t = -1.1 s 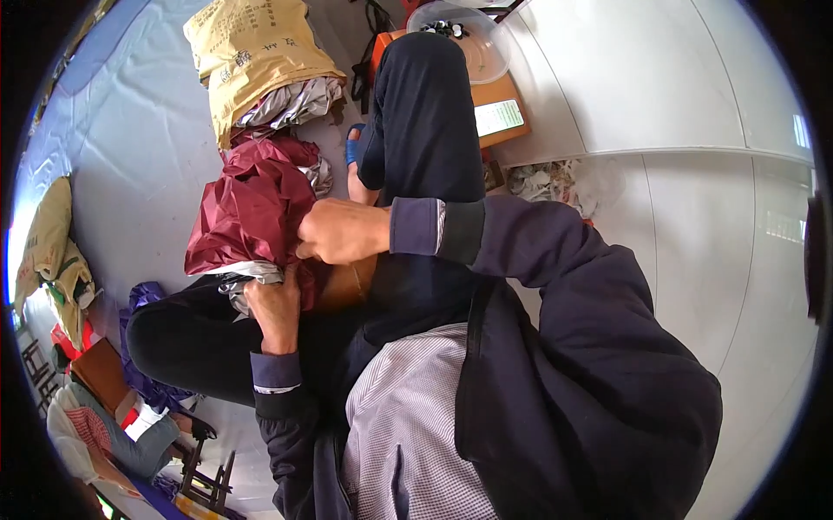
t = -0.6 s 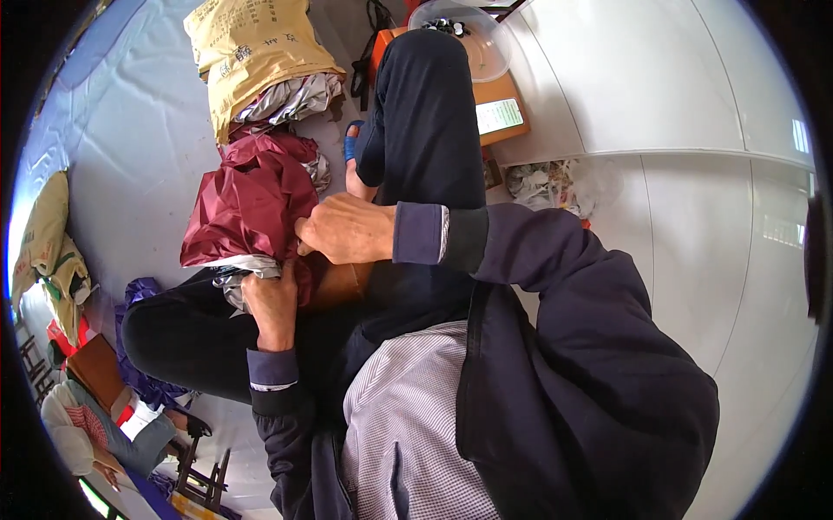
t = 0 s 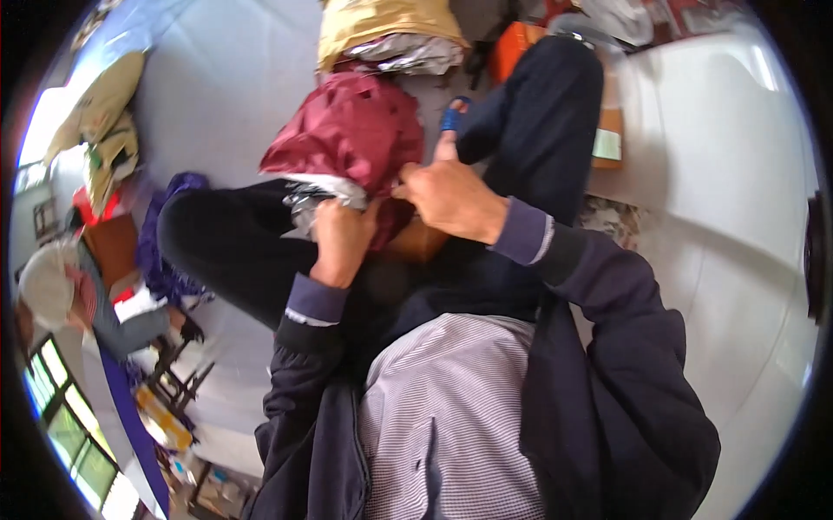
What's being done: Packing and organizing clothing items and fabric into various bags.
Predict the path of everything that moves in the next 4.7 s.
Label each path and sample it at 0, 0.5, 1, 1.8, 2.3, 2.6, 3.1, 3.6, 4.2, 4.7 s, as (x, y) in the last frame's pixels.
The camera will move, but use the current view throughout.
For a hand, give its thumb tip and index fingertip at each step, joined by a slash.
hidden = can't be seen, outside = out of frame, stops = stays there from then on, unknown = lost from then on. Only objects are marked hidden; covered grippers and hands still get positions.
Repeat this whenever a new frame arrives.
maroon fabric with silver lining: (346, 140) (334, 150) (351, 143) (387, 110) (320, 135) (131, 326) hidden hidden hidden hidden
maroon fabric with silver lining: hidden hidden hidden hidden (352, 113) (352, 113) (352, 113) (368, 107) (339, 114) (350, 151)
left hand: (379, 197)/(360, 212) (385, 200)/(369, 210) (396, 193)/(387, 197) (314, 201)/(292, 180) (320, 207)/(257, 181) (178, 349)/(141, 371) (312, 332)/(297, 328) (290, 298)/(279, 295) (252, 189)/(262, 171) (331, 156)/(355, 149)
right hand: (399, 190)/(413, 189) (400, 173)/(410, 203) (373, 180)/(386, 146) (520, 48)/(513, 28) (447, 21)/outside (423, 43)/(414, 40) (400, 69)/(396, 72) (381, 138)/(371, 126) (322, 72)/(323, 66) (342, 123)/(338, 110)

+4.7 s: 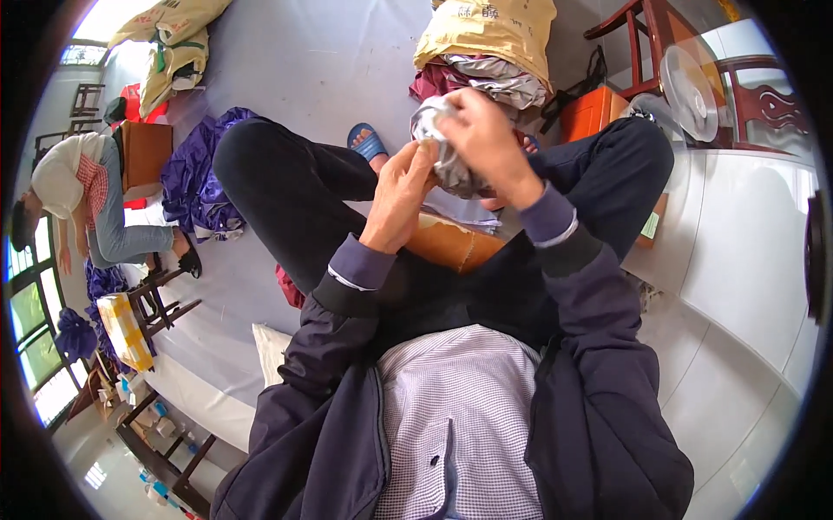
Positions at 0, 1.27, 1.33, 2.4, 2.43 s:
maroon fabric with silver lining: (446, 146) (454, 185) (454, 184) (455, 193) (456, 194)
left hand: (424, 143)/(443, 146) (418, 156)/(422, 146) (418, 156)/(421, 148) (429, 172)/(434, 155) (430, 173)/(433, 156)
right hand: (442, 118)/(440, 105) (487, 172)/(483, 154) (485, 175)/(485, 168) (485, 173)/(496, 182) (482, 178)/(495, 184)

